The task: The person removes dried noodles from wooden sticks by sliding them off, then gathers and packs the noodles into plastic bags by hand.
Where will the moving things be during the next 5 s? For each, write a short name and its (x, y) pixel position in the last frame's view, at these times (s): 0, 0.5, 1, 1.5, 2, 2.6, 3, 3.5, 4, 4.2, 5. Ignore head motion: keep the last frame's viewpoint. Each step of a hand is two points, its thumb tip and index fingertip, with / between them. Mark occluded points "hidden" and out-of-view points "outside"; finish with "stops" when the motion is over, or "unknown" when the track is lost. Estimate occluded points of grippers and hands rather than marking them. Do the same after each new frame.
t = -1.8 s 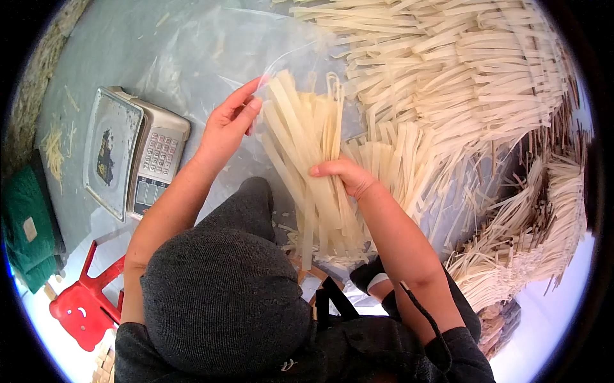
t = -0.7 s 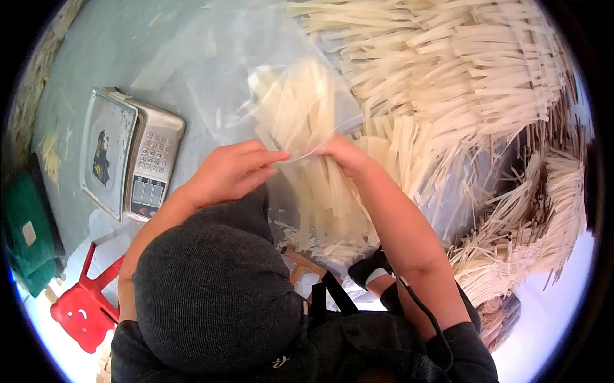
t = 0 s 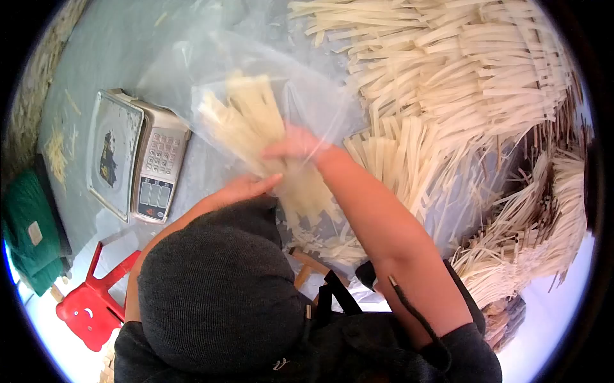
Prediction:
clear plastic bag: (245, 96) (265, 97) (268, 82) stops
bundle of dried noodles: (271, 144) (268, 156) (287, 172) stops
bundle of dried noodles: (391, 161) (391, 161) (391, 161) (391, 161) (391, 161) (391, 161) (391, 161) (432, 194) (426, 192) (412, 189) (423, 190)
left hand: (277, 177)/(276, 182) (290, 154)/(292, 146) (275, 150)/(276, 141) (364, 121)/(370, 106) (372, 118)/(366, 98) (376, 130)/(380, 102) (401, 118)/(397, 107) (417, 147)/(418, 130) (376, 210)/(373, 207) (369, 206)/(372, 197) (384, 202)/(382, 192)
right hand: (267, 156)/(267, 128) (259, 165)/(265, 129) (419, 172)/(442, 166) (408, 184)/(429, 168) (408, 180)/(431, 166) (409, 181)/(432, 168) (409, 181)/(429, 166) (409, 184)/(428, 165) (400, 185)/(432, 175) (389, 196)/(422, 174) (393, 196)/(425, 170)

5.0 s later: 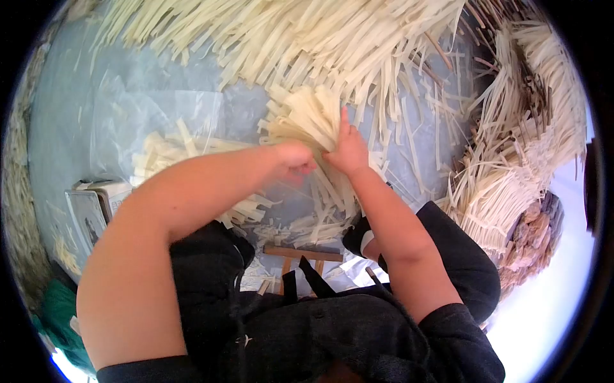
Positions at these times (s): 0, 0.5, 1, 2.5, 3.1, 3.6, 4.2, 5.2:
clear plastic bag: (155, 129) (160, 137) (158, 135) (148, 133) (146, 136) (141, 138) (137, 141) (160, 139)
bundle of dried noodles: (319, 139) (350, 131) (387, 116) (279, 140) (243, 173) (241, 176) (242, 136) (200, 128)
left hand: (310, 167)/(311, 157) (189, 187)/(199, 172) (196, 168)/(205, 158) (187, 154)/(185, 144) (164, 153)/(167, 146) (167, 153)/(171, 145) (162, 162)/(164, 151) (184, 195)/(179, 199)
right hand: (325, 156)/(346, 112) (361, 147)/(370, 119) (389, 131)/(401, 104) (269, 170)/(260, 136) (248, 196)/(240, 162) (252, 204)/(243, 168) (236, 161)/(232, 131) (219, 150)/(213, 111)

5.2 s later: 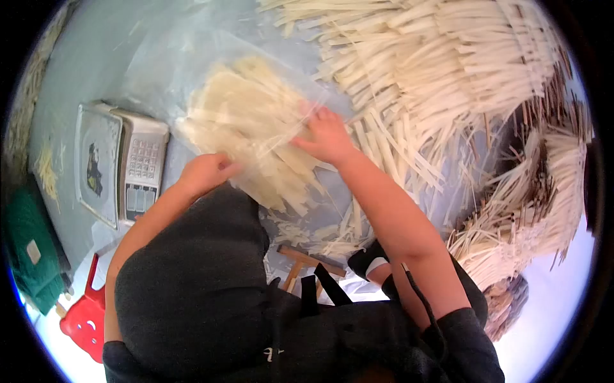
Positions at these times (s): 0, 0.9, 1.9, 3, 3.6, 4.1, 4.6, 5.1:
clear plastic bag: (225, 96) (206, 91) stops
bundle of dried noodles: (382, 153) (385, 182) (458, 300) outside outside (439, 382) outside outside
left hand: (238, 167)/(225, 168) (337, 201)/(328, 186) (457, 237)/(448, 220) (435, 350)/(440, 321) (432, 336)/(431, 310) (487, 295)/(482, 267) (495, 318)/(490, 268) (504, 312)/(521, 249)
right hand: (296, 138)/(307, 98) (383, 186)/(401, 178) (417, 265)/(430, 226) (531, 296)/(522, 256) (519, 329)/(501, 299) (534, 293)/(515, 248) (508, 295)/(503, 276) (501, 328)/(513, 266)

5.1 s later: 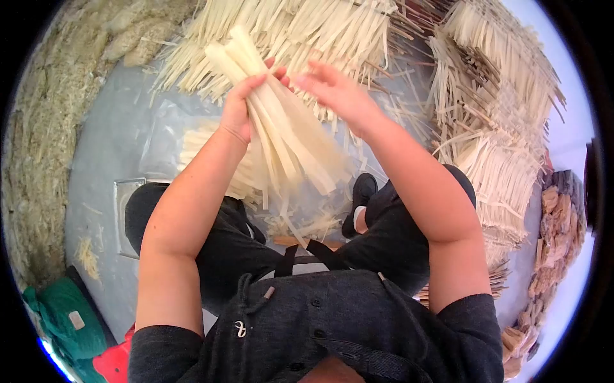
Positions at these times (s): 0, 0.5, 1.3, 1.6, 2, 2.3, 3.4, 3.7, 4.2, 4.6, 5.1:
clear plastic bag: (179, 144) (179, 144) (179, 144) (179, 144) (179, 144) (179, 144) (169, 126) (167, 128) (168, 132) (171, 137) (185, 144)
bundle of dried noodles: (273, 110) (280, 100) (264, 100) (254, 99) (233, 75) (249, 89) (245, 162) (248, 170) (235, 157) (220, 149) (225, 174)
left hand: (266, 76)/(276, 64) (260, 61)/(276, 68) (229, 72)/(242, 71) (233, 71)/(241, 70) (232, 48)/(236, 47) (216, 77)/(225, 79) (207, 142)/(208, 144) (206, 144)/(209, 143) (209, 143)/(209, 140) (209, 142)/(212, 140) (214, 149)/(213, 143)
right hand: (298, 81)/(303, 71) (276, 128)/(285, 108) (330, 60)/(317, 68) (314, 72)/(320, 54) (251, 120)/(257, 60) (244, 114)/(252, 84) (274, 167)/(258, 147) (278, 177)/(262, 153) (249, 167)/(237, 146) (230, 147)/(222, 136) (242, 177)/(230, 160)

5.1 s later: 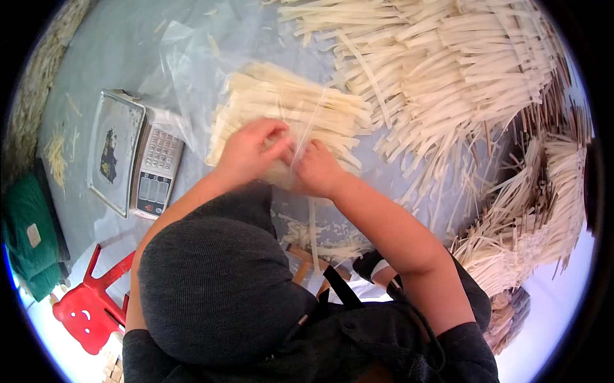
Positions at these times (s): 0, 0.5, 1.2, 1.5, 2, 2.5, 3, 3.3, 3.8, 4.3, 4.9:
clear plastic bag: (235, 101) (402, 195) stops
bundle of dried noodles: (273, 163) (289, 164) hidden hidden hidden hidden hidden hidden hidden hidden hidden
wooden stick: hidden hidden hidden hidden hidden (508, 275) (500, 273) (491, 262) (486, 266) (499, 251) (496, 247)
row of looped dried noodles: hidden hidden (479, 277) (479, 277) (479, 277) (479, 285) (480, 279) (476, 271) (475, 275) (485, 250) (464, 222)
left hand: (284, 141)/(285, 125) (261, 139)/(260, 113) (481, 312)/(483, 295) (496, 297)/(494, 289) (488, 258)/(485, 252) (483, 259)/(481, 253) (476, 268)/(478, 256) (459, 257)/(466, 243) (459, 261)/(450, 252) (460, 237)/(452, 233) (448, 201)/(452, 192)
right hand: (297, 185)/(291, 151) (379, 194)/(379, 170) (464, 268)/(466, 255) (478, 260)/(477, 252) (507, 240)/(501, 231) (499, 266)/(497, 264) (471, 255)/(471, 249) (450, 254)/(450, 244) (475, 274)/(471, 264) (509, 307)/(519, 309) (488, 249)/(499, 243)

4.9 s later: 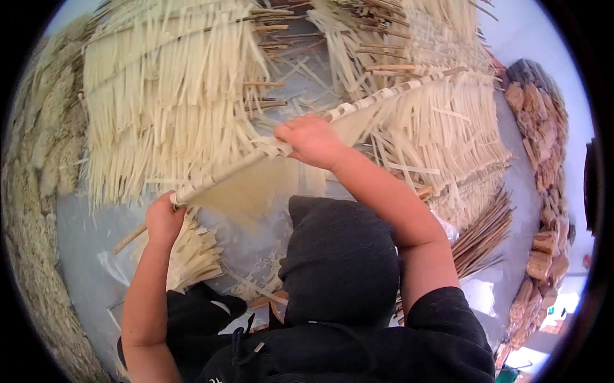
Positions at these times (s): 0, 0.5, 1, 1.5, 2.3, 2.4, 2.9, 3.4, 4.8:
wooden stick: (302, 136) (320, 140) (233, 132) (238, 170) (239, 159) (249, 166) (256, 172) (257, 168) (258, 175)
row of looped dried noodles: (297, 155) (310, 159) (244, 153) (236, 165) (248, 165) (255, 170) (261, 173) (262, 173) (253, 197)
left hand: (184, 207)/(179, 202) (168, 211)/(167, 207) (115, 187)/(112, 180) (135, 200)/(113, 197) (130, 177)/(137, 168) (150, 183)/(157, 175) (176, 182)/(186, 171) (183, 177)/(196, 167) (201, 183)/(209, 192)
right hand: (288, 154)/(283, 138) (443, 82)/(440, 85) (387, 81)/(375, 83) (365, 125)/(360, 125) (377, 120)/(355, 122) (370, 127)/(350, 129) (350, 134)/(331, 134) (337, 139)/(321, 139) (297, 168)/(293, 181)

